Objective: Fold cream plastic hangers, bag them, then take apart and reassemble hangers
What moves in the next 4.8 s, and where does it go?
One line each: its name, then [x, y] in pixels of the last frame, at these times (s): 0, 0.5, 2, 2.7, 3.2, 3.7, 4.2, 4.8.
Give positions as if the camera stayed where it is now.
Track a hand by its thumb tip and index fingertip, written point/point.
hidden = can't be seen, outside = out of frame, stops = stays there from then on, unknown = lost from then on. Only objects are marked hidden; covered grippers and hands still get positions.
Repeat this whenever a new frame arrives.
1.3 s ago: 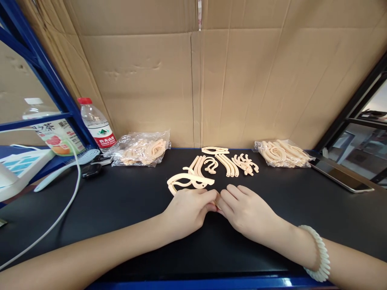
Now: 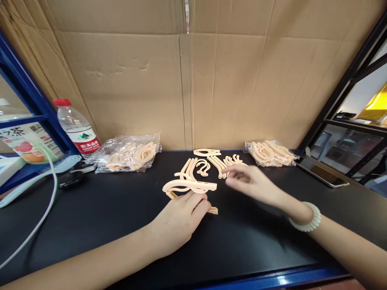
cream folding hanger: [183, 187] [205, 180] [194, 199] [191, 195] [189, 196] [192, 197] [192, 200] [196, 202]
curved cream hanger arm: hidden hidden [240, 179] [229, 161] [213, 166] [214, 162] [214, 162] [217, 165]
cream hanger hook: hidden hidden [204, 191] [198, 190] [197, 190] [200, 189] [201, 192] [206, 199]
left hand: [191, 209]/[208, 210] [199, 206]/[215, 201] [203, 189]/[206, 205] [192, 181]/[196, 198] [194, 181]/[195, 198] [194, 182]/[196, 198] [197, 182]/[197, 190] [205, 192]/[201, 181]
right hand: [230, 181]/[223, 173] [228, 184]/[226, 194] [221, 198]/[222, 210] [225, 183]/[221, 187] [215, 176]/[212, 180] [215, 177]/[212, 178] [217, 176]/[215, 177] [215, 181]/[209, 173]

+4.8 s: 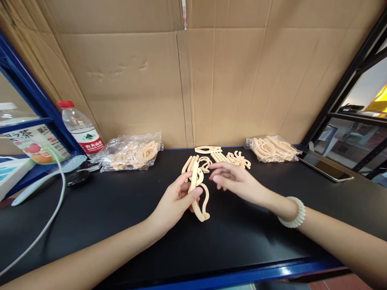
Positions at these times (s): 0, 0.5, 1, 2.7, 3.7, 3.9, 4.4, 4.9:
cream folding hanger: [197, 197] [196, 199] [197, 210] [190, 208] [194, 188] [201, 191] [186, 196] [173, 163]
small cream hanger clip: [200, 176] [200, 176] [208, 201] hidden hidden hidden hidden hidden
cream hanger hook: [206, 195] [210, 194] [220, 223] [199, 201] hidden hidden [210, 205] [230, 168]
left hand: [205, 188]/[202, 178] [203, 188]/[198, 180] [206, 193]/[205, 179] [194, 174]/[189, 182] [185, 173]/[180, 160] [200, 194]/[204, 186] [202, 203]/[200, 214] [181, 179]/[188, 183]
right hand: [215, 177]/[210, 169] [211, 198]/[205, 183] [208, 179]/[209, 185] unknown

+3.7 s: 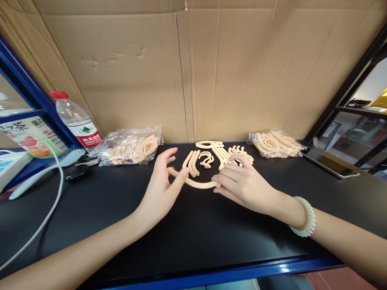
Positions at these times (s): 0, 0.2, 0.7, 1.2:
cream folding hanger: [195, 184] [202, 186] [187, 191] [174, 157]
cream hanger hook: hidden hidden [211, 201] [233, 163]
left hand: [186, 167]/[181, 154] [202, 189]/[206, 181] [203, 198]/[201, 210] [181, 174]/[189, 178]
right hand: [216, 187]/[215, 184] [213, 190]/[214, 186] [209, 211]/[215, 201] [225, 164]/[225, 167]

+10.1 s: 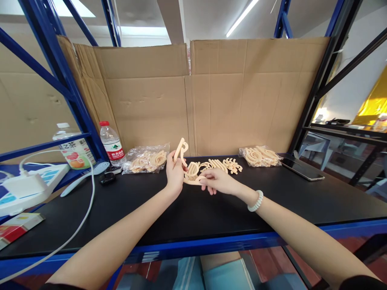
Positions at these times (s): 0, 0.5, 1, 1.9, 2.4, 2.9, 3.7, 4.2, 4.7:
cream folding hanger: [182, 165] [207, 178] [185, 168] [199, 169] [195, 169] [192, 168] [186, 169] [188, 169] [198, 164]
small cream hanger clip: [202, 178] [206, 164] [210, 150] [220, 154] [216, 153] [219, 151] [237, 154] [237, 162] hidden
left hand: [180, 160]/[180, 152] [205, 168]/[205, 155] [176, 154]/[172, 143] [212, 177]/[209, 180] [211, 177]/[214, 174] [209, 171]/[210, 169] [205, 171]/[205, 171] [206, 171]/[205, 171] [202, 164]/[203, 167]
right hand: [199, 181]/[200, 184] [214, 169]/[215, 174] [217, 159]/[218, 161] [214, 168]/[216, 166] [208, 167]/[219, 178] [214, 156]/[218, 166] [235, 160]/[236, 162] [236, 160]/[234, 162] [206, 174]/[203, 167]

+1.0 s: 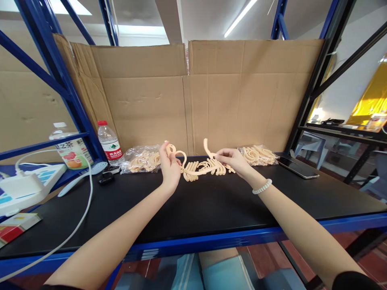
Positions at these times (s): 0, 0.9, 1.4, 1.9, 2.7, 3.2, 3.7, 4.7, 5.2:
cream folding hanger: [183, 167] [197, 168] [193, 168] [191, 167] [185, 168] [187, 168] [196, 163] [190, 162] [194, 164]
small cream hanger clip: [208, 149] [218, 154] [214, 152] [217, 150] [235, 153] [235, 161] hidden hidden hidden
left hand: [175, 153]/[171, 142] [210, 176]/[207, 179] [209, 175]/[212, 173] [207, 170]/[208, 168] [203, 171]/[203, 170] [205, 170]/[203, 170] [200, 164]/[201, 166] [195, 157]/[187, 156] [199, 160]/[190, 159]
right hand: [215, 158]/[217, 160] [212, 167]/[214, 165] [206, 166]/[217, 177] [213, 155]/[216, 165] [233, 160]/[234, 162] [234, 159]/[232, 161] [204, 173]/[201, 166] [215, 161]/[217, 154] [209, 171]/[210, 173]

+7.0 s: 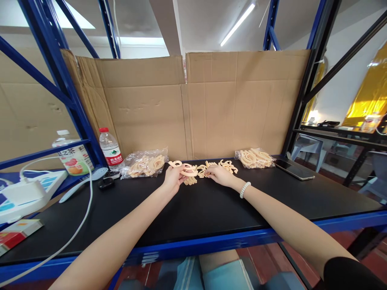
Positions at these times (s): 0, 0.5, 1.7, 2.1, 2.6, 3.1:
cream folding hanger: [184, 168] [183, 169] [199, 178] [195, 175] [201, 187] [193, 191]
small cream hanger clip: hidden hidden hidden [195, 163] [205, 184] [220, 187]
left hand: [184, 165]/[184, 165] [185, 165]/[184, 165] [207, 180]/[204, 171] [200, 169]/[195, 167] [205, 181]/[205, 168] [202, 178]/[202, 175]
right hand: [209, 175]/[206, 177] [211, 176]/[210, 176] [202, 173]/[200, 170] [207, 173]/[205, 172] [203, 171]/[206, 174] [205, 173]/[205, 178]

